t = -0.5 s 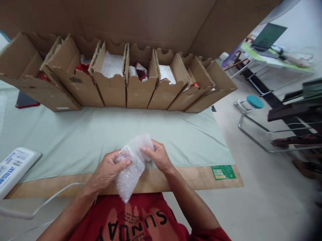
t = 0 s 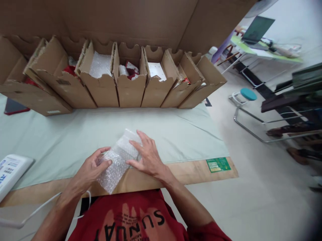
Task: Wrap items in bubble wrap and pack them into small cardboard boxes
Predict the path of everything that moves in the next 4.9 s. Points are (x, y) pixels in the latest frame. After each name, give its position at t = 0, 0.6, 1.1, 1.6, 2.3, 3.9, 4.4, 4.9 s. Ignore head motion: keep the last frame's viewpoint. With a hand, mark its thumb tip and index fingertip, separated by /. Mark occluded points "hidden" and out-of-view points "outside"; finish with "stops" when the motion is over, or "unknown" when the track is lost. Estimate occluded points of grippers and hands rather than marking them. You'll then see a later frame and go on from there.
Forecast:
long bubble wrap sheet: (118, 161) (129, 136) (148, 128) stops
small bubble wrap piece: (183, 74) (183, 74) (183, 74) (185, 71) (130, 150) (132, 129) stops
left hand: (115, 158)/(112, 149) (92, 129)/(87, 123) (117, 145)/(119, 138) (126, 149)/(130, 142) (129, 146)/(125, 146) (120, 144)/(124, 138) stops
right hand: (128, 160)/(130, 142) (176, 133)/(177, 139) (206, 91)/(199, 88) (190, 77)/(188, 78) (132, 169)/(135, 141) (161, 52)/(158, 57) unknown

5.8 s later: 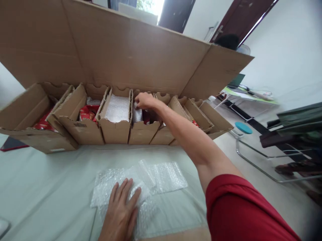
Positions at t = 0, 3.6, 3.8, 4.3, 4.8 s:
long bubble wrap sheet: (161, 178) (161, 178) (161, 178) (155, 186) (112, 207)
curled bubble wrap piece: (137, 112) (133, 192) (133, 192) (130, 189) hidden
wide bubble wrap piece: (117, 108) hidden (117, 197) (109, 196) hidden
left hand: (130, 202)/(139, 188) (116, 220)/(127, 193) (110, 213)/(116, 186) (110, 209)/(88, 188) (127, 220)/(108, 188)

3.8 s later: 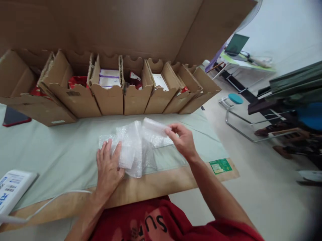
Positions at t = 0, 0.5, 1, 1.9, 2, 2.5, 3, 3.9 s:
long bubble wrap sheet: (156, 139) (151, 142) (119, 153) outside outside (8, 121) (8, 121) hidden
wide bubble wrap piece: (122, 153) (115, 152) hidden hidden hidden hidden hidden hidden
small cardboard box with Super Meal carton: (202, 90) (202, 90) (202, 90) (202, 90) (202, 90) (202, 90) (202, 90) (207, 115)
left hand: (119, 162)/(121, 144) (118, 158)/(98, 148) (131, 160)/(114, 145) (0, 108)/outside (11, 107)/outside (32, 114)/outside (107, 150)/(93, 130) (123, 171)/(122, 157)
right hand: (164, 129)/(165, 131) (171, 135)/(172, 135) (132, 165)/(129, 147) (93, 156)/(84, 153) (93, 156)/(84, 153) (92, 157)/(85, 156) (101, 165)/(98, 166) (213, 119)/(217, 124)

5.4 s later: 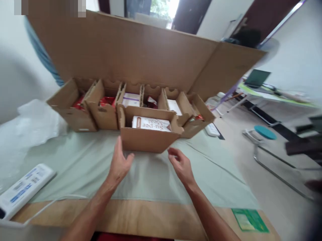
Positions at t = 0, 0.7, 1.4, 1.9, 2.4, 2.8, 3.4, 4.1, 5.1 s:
long bubble wrap sheet: hidden hidden (134, 161) (165, 177) (156, 171) (163, 180) (149, 195) (139, 186) (135, 185)
left hand: (131, 152)/(120, 135) (124, 182)/(127, 164) (107, 179)/(110, 165) (128, 170)/(130, 156) (130, 168)/(130, 166) (142, 175)/(149, 161) (113, 210)/(117, 189) (107, 168)/(98, 153) (126, 198)/(126, 174)
right hand: (167, 155)/(165, 151) (47, 143)/(47, 147) (165, 174)/(166, 168) (205, 194)/(206, 185) (180, 172)/(178, 171) (183, 181)/(184, 187) (180, 204)/(176, 196) (171, 167)/(172, 156) (178, 205)/(175, 184)

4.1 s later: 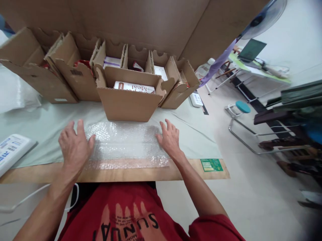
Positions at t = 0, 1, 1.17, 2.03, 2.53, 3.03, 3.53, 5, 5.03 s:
long bubble wrap sheet: (126, 145) (122, 144) (122, 144) (130, 138) (128, 139) (111, 147) (98, 148) (93, 139) (94, 140)
left hand: (94, 133)/(82, 120) (116, 156)/(114, 139) (118, 170)/(122, 150) unknown
right hand: (157, 131)/(158, 122) (161, 157)/(159, 143) (160, 166)/(151, 159) (166, 143)/(166, 134) (162, 140)/(164, 136) (133, 174)/(137, 151) (112, 175)/(109, 170) (106, 154)/(101, 152) (106, 154)/(101, 152)

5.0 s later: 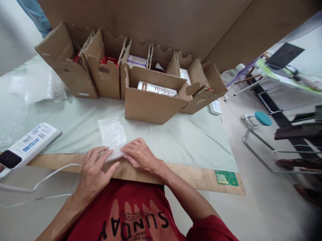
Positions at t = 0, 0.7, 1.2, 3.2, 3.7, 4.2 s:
long bubble wrap sheet: (113, 139) (122, 146) (142, 145) (132, 90) (134, 87) (124, 104)
small cardboard box with Super Meal carton: (155, 97) (155, 97) (155, 97) hidden (156, 100) (151, 116)
left hand: (114, 158)/(113, 151) (117, 149)/(113, 141) (139, 147)/(142, 134) unknown
right hand: (123, 154)/(118, 151) (129, 148)/(126, 148) (146, 149)/(143, 140) (135, 83)/(132, 85) (184, 104)/(184, 97) (181, 129)/(181, 113)

